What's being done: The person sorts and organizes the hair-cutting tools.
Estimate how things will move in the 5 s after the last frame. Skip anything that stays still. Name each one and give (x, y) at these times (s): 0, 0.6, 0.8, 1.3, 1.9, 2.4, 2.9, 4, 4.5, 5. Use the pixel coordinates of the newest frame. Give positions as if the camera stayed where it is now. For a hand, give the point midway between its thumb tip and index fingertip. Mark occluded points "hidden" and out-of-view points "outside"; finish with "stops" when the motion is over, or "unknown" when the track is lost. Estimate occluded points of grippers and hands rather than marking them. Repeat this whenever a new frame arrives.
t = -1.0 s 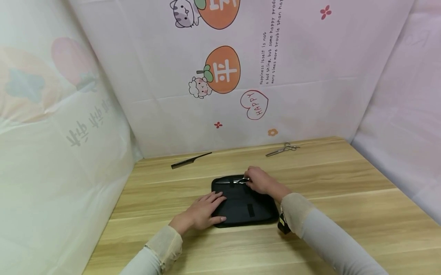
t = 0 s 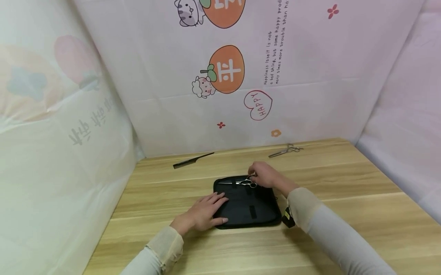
right hand: (253, 177) (264, 158) (270, 157) (276, 158) (275, 158) (275, 161) (282, 165) (290, 156) (293, 160) (296, 164)

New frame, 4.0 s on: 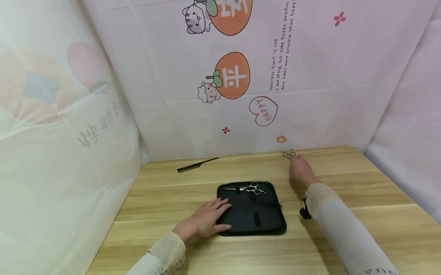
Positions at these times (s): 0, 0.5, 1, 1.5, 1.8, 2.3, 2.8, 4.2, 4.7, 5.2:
silver thinning shears: (291, 159) (291, 160) (289, 162) (285, 166) (285, 166) (285, 166) (285, 166) (281, 165) stops
right hand: (296, 162) (298, 166) (301, 170) (300, 172) (299, 173) (300, 172) (298, 171) (291, 170) stops

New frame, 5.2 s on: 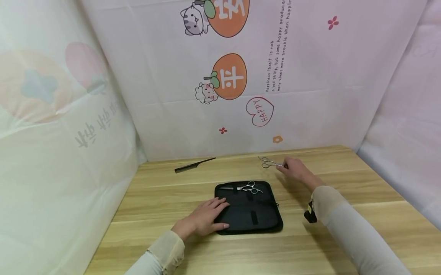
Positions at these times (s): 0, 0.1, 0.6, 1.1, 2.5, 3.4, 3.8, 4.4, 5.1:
silver thinning shears: (276, 163) (276, 163) (271, 166) (267, 168) (257, 178) (249, 185) (247, 189) (246, 196) (242, 199)
right hand: (285, 169) (285, 169) (281, 171) (278, 172) (267, 180) (261, 187) (259, 191) (258, 197) (252, 202)

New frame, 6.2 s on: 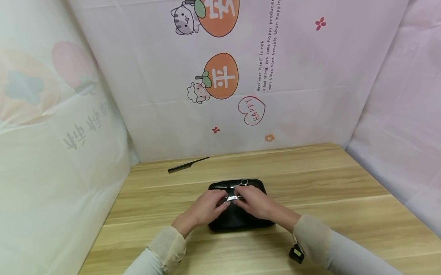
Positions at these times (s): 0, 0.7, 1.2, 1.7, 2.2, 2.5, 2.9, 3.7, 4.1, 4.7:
silver thinning shears: (231, 198) (227, 197) (222, 195) (218, 193) (218, 192) (217, 193) (216, 193) (216, 195) stops
left hand: (233, 203) (229, 202) (224, 199) (219, 198) (219, 195) (219, 195) (219, 195) (218, 197) stops
right hand: (238, 201) (244, 200) (252, 195) (259, 190) (261, 197) (261, 201) stops

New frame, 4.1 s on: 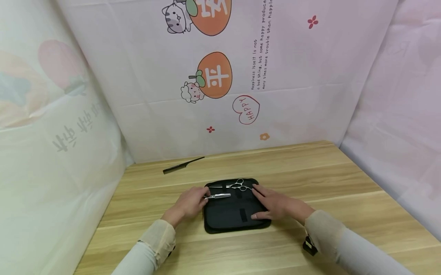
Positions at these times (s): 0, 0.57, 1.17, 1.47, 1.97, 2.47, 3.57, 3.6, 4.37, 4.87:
silver thinning shears: (211, 196) (213, 197) (216, 196) (216, 196) (218, 195) (221, 195) (223, 194) (223, 194) (223, 196) (225, 197)
left hand: (213, 198) (215, 199) (219, 198) (220, 198) (221, 197) (224, 197) (220, 197) (220, 197) (217, 202) (218, 200)

